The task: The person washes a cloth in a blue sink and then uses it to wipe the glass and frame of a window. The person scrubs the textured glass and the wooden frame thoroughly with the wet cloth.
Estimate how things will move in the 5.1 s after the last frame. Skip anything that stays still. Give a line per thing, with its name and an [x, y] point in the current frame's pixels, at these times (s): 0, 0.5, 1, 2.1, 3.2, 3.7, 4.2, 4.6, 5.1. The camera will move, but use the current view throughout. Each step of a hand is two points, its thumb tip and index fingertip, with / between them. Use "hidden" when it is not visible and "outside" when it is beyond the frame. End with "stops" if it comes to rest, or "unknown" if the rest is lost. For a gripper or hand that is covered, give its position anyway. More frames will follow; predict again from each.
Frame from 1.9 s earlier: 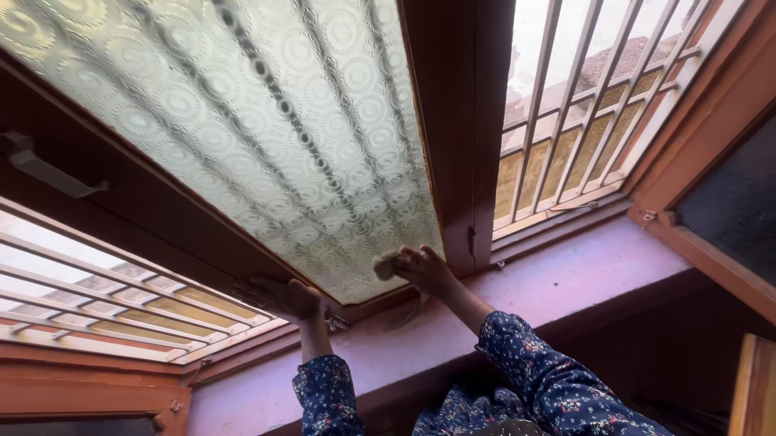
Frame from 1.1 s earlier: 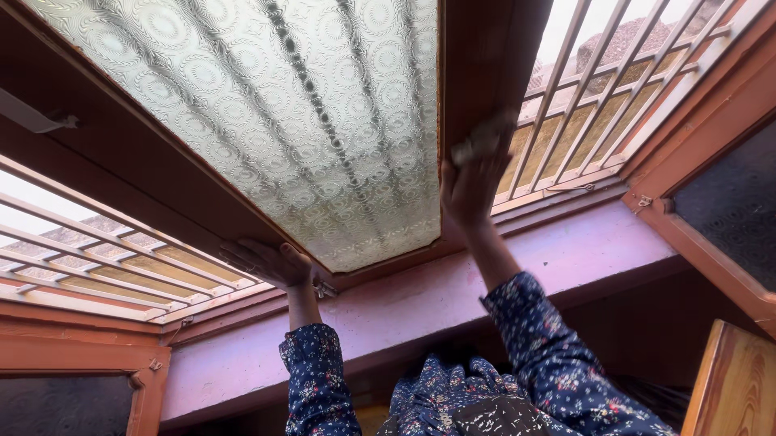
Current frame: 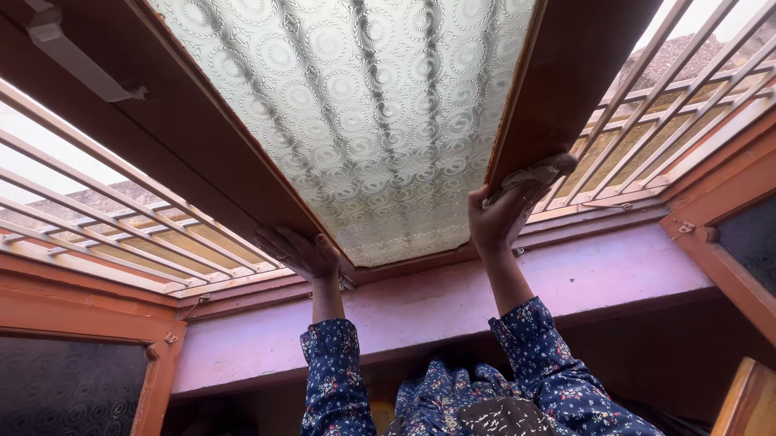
beige cleaning cloth: [537, 174] [483, 96] [467, 211] [418, 288] [525, 359] [624, 331] [755, 333] outside outside
left hand: [318, 235]/[275, 226] [318, 236]/[276, 225] [316, 235]/[275, 225] [388, 301]/[370, 279] [491, 303]/[497, 295] [552, 334]/[557, 320] [623, 320]/[627, 311] [692, 309]/[691, 303] [736, 322]/[734, 316]
right hand: [487, 188]/[539, 171] [451, 139]/[473, 109] [450, 220]/[461, 204] [429, 313]/[433, 289] [578, 370]/[574, 379] [659, 351]/[659, 321] [725, 321]/[747, 327] outside outside

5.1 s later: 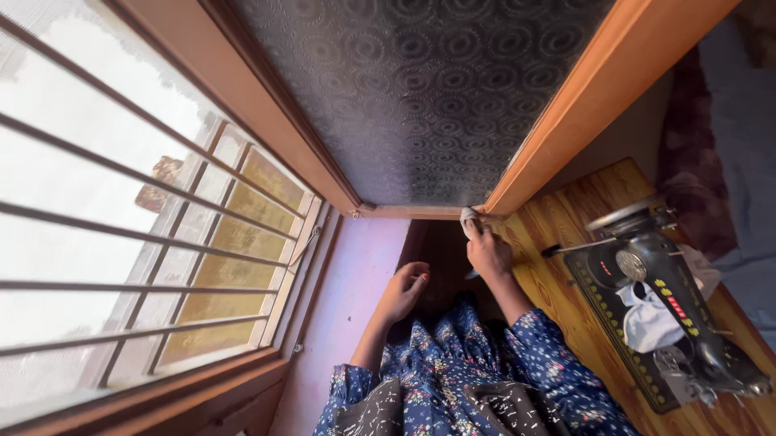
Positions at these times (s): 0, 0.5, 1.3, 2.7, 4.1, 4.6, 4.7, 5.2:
beige cleaning cloth: [469, 220] [466, 218] [482, 220] [534, 151] [383, 102] [480, 132] [541, 65] [334, 37]
left hand: [425, 273]/[424, 262] [408, 260]/[405, 243] [403, 255]/[391, 229] [405, 268]/[409, 249] [349, 217]/[325, 188] [358, 218]/[331, 186] [357, 221]/[332, 184] [358, 227]/[329, 185]
right hand: [472, 240]/[473, 215] [464, 236]/[468, 214] [478, 237]/[483, 213] [515, 130]/[553, 107] [345, 126]/[357, 86] [455, 121]/[459, 113] [472, 65]/[484, 50] [265, 53]/outside

